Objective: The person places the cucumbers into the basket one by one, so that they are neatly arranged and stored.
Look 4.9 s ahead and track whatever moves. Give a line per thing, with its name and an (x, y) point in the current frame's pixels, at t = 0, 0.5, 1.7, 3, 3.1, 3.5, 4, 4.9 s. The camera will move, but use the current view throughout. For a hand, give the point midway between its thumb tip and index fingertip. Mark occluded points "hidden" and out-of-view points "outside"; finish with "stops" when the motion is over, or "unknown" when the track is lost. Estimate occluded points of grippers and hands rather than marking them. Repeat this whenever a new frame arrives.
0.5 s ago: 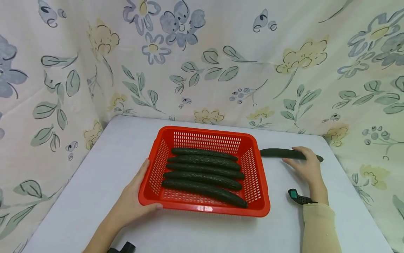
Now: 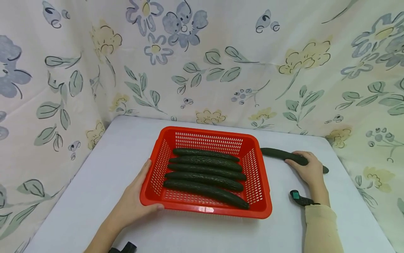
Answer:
dark green cucumber: (294, 157) (294, 158) (299, 151) (277, 132) (274, 130) (255, 124) (232, 128) (202, 150)
right hand: (291, 157) (291, 158) (299, 150) (275, 133) (271, 131) (253, 124) (230, 129) (199, 150)

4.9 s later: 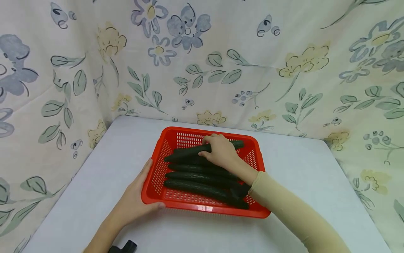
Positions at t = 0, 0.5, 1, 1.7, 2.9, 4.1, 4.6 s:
dark green cucumber: (203, 150) (203, 163) (200, 193) (201, 198) stops
right hand: (200, 151) (201, 165) (203, 193) (204, 200) (224, 194) (219, 196) (212, 183)

